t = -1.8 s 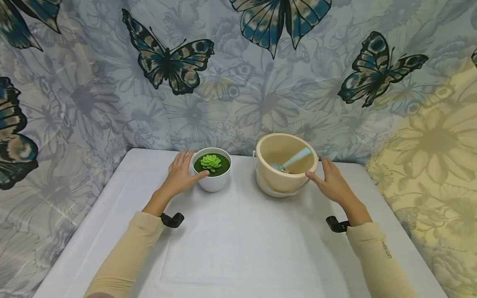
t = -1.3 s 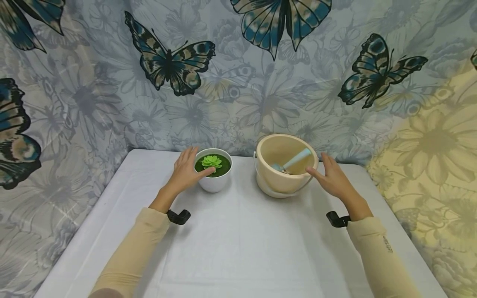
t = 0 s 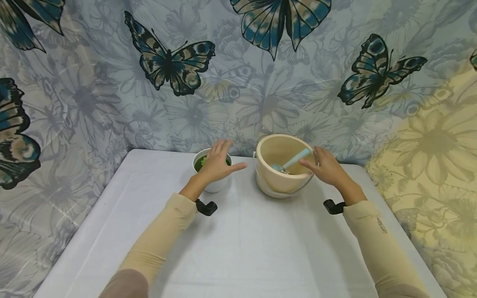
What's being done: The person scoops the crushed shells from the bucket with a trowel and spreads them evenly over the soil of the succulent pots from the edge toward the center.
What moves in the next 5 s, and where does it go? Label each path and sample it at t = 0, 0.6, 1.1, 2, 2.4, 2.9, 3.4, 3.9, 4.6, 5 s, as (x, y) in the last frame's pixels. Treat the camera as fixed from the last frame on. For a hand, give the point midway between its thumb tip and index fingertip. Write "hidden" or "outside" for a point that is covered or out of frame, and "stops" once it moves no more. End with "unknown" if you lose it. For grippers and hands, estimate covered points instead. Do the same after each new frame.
light blue trowel: (291, 161) (291, 161) (291, 161) (291, 161) (286, 156) (289, 154) (283, 153) (277, 154) stops
left hand: (245, 151) (260, 150) (270, 154) stops
right hand: (315, 152) (311, 151) (310, 151) (311, 150) (296, 145) (297, 146) (290, 146) (283, 147) (282, 147) (286, 144)

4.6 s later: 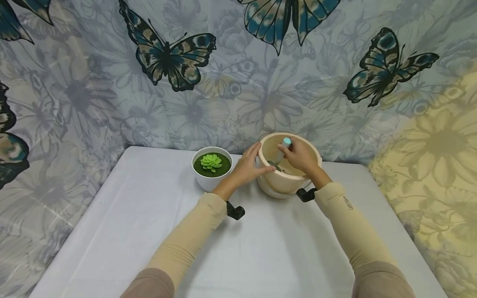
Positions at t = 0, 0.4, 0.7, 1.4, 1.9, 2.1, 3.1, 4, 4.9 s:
light blue trowel: (280, 155) (281, 153) (283, 154) (285, 154) (284, 155) (282, 156) (293, 154) (301, 151) (303, 149)
right hand: (285, 146) (289, 143) (291, 142) (293, 142) (292, 144) (289, 147) (311, 140) (328, 139) (332, 137)

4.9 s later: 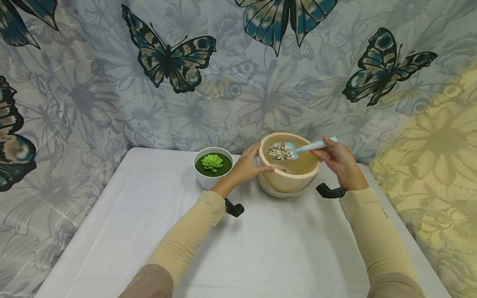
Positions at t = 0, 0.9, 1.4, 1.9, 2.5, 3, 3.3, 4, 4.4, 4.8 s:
light blue trowel: (303, 148) (294, 143) (283, 140) (269, 138) (258, 139) (248, 142) (243, 143) (236, 146) stops
left hand: (274, 154) (265, 152) (251, 149) (238, 146) unknown
right hand: (331, 137) (324, 131) (311, 128) (297, 125) (284, 126) (273, 129) (269, 130) (260, 132) (258, 132) (255, 132)

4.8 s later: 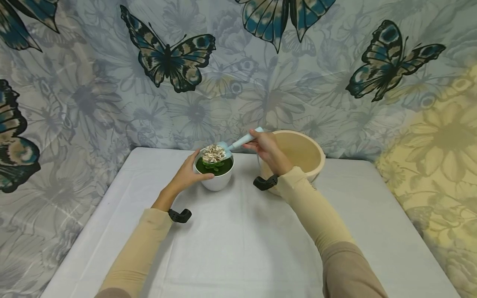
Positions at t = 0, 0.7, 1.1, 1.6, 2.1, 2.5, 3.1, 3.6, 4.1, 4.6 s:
right hand: (256, 131) (252, 130) (249, 129) (246, 129) stops

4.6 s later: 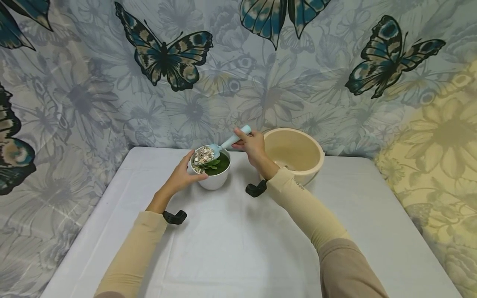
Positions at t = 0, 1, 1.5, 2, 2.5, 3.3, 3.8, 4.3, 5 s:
right hand: (243, 130) (239, 131) (240, 130) (241, 131) (240, 131) (239, 131) (236, 130) (235, 133) (233, 134)

